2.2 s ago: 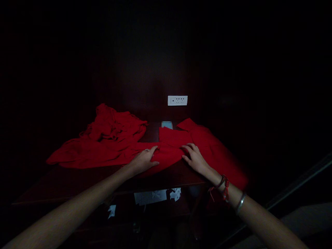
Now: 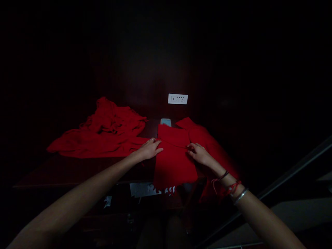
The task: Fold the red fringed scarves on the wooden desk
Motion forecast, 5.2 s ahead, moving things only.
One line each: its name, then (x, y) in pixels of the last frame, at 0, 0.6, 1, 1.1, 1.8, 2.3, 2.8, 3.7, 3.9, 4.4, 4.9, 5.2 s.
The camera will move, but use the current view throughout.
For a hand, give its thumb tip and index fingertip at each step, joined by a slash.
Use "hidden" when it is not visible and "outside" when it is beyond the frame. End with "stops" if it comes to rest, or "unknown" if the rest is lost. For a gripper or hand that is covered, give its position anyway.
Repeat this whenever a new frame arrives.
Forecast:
left hand: (162, 149)/(161, 141) (160, 135)/(159, 134) (156, 137)/(155, 135) (157, 139)/(154, 136) (155, 159)/(156, 147) (158, 159)/(156, 146) (153, 159)/(151, 141) (160, 149)/(154, 140) (160, 153)/(153, 141) (156, 147)/(156, 142) (158, 133)/(156, 135) (159, 128)/(162, 125)
right hand: (189, 151)/(186, 147) (175, 138)/(175, 134) unknown

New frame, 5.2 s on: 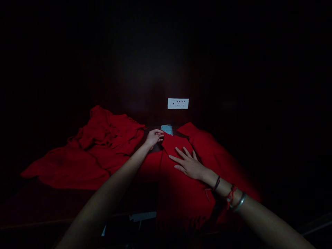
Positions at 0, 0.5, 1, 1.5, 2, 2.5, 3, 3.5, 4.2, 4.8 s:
red fringed scarf: (168, 167) (167, 169) (165, 168) (165, 168) (165, 168) (141, 166) (145, 167) (149, 169) (165, 173) (165, 173)
left hand: (160, 137)/(162, 134) (160, 136)/(164, 133) (156, 155)/(155, 146) (153, 171)/(153, 154) (90, 177)/(84, 153) (51, 141)/(55, 136) unknown
right hand: (174, 167)/(170, 157) (174, 169)/(166, 160) (176, 173)/(170, 163) (172, 171)/(166, 162) (150, 182)/(144, 165) (156, 183)/(150, 170) (156, 183)/(149, 171) unknown

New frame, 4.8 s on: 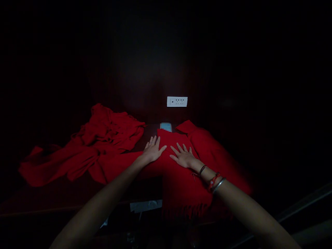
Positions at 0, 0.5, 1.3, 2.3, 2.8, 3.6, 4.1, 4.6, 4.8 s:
red fringed scarf: (166, 164) (166, 164) (169, 164) (162, 164) (162, 164) (162, 164) (162, 164) (144, 168) (136, 174)
left hand: (166, 148)/(159, 140) (165, 158)/(162, 145) (155, 158)/(160, 154) (148, 158)/(149, 152) (148, 163)/(147, 149) (160, 157)/(157, 147) (114, 148)/(112, 138) (65, 147)/(66, 141) (96, 108)/(102, 97)

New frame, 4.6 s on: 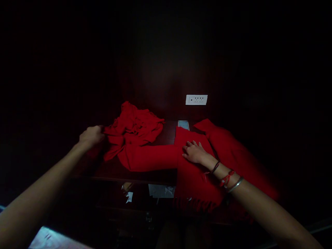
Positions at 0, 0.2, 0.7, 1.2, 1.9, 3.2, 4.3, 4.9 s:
red fringed scarf: (166, 156) (164, 156) (188, 150) (195, 155) (194, 155) (191, 161) stops
left hand: (106, 135)/(107, 130) (130, 104)/(134, 95) (174, 144)/(172, 125) (167, 146)/(167, 142) (164, 139)/(166, 136) (171, 138)/(173, 138) (171, 132)/(173, 131) (169, 142)/(173, 137)
right hand: (183, 154)/(182, 148) (177, 137)/(177, 128) (213, 122)/(211, 117) (246, 118)/(248, 110) (198, 134)/(198, 138) (212, 146)/(208, 146) (197, 143)/(197, 143) (209, 149)/(210, 151)

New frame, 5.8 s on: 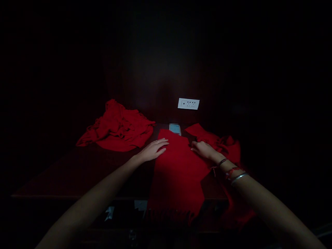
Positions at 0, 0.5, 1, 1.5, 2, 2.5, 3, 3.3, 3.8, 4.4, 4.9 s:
left hand: (164, 150)/(169, 145) (163, 158)/(166, 144) (161, 148)/(162, 137) (156, 146)/(158, 143) (156, 148)/(160, 145) (156, 138)/(156, 135) (161, 129)/(164, 127) (160, 135)/(158, 131) (159, 133)/(161, 131) (161, 125)/(165, 125) (156, 141)/(152, 131)
right hand: (192, 149)/(193, 148) (216, 143)/(219, 145) (210, 142)/(209, 140) (156, 170)/(154, 167) (163, 178)/(162, 178) (165, 167)/(162, 156) unknown

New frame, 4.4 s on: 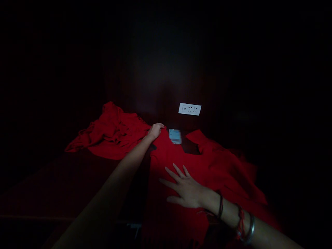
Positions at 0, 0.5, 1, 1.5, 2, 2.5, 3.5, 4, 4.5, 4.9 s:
red fringed scarf: (179, 180) (175, 179) (169, 173) (170, 175) (170, 174) (172, 181) stops
left hand: (160, 131)/(165, 130) (154, 148)/(150, 137) (150, 152)/(147, 141) (147, 149)/(149, 142) (146, 149)/(149, 149) (162, 160)/(153, 150) (161, 166)/(150, 152) (157, 162)/(147, 155) (152, 159)/(146, 162) (151, 154)/(151, 153)
right hand: (168, 202)/(160, 180) (169, 148)/(166, 144) (160, 135)/(160, 136) (163, 137)/(163, 134) (166, 135)/(164, 133) (154, 148)/(156, 142) (164, 162)/(165, 152) (165, 160)/(169, 152) (161, 154)/(159, 148) (163, 188)/(156, 180)

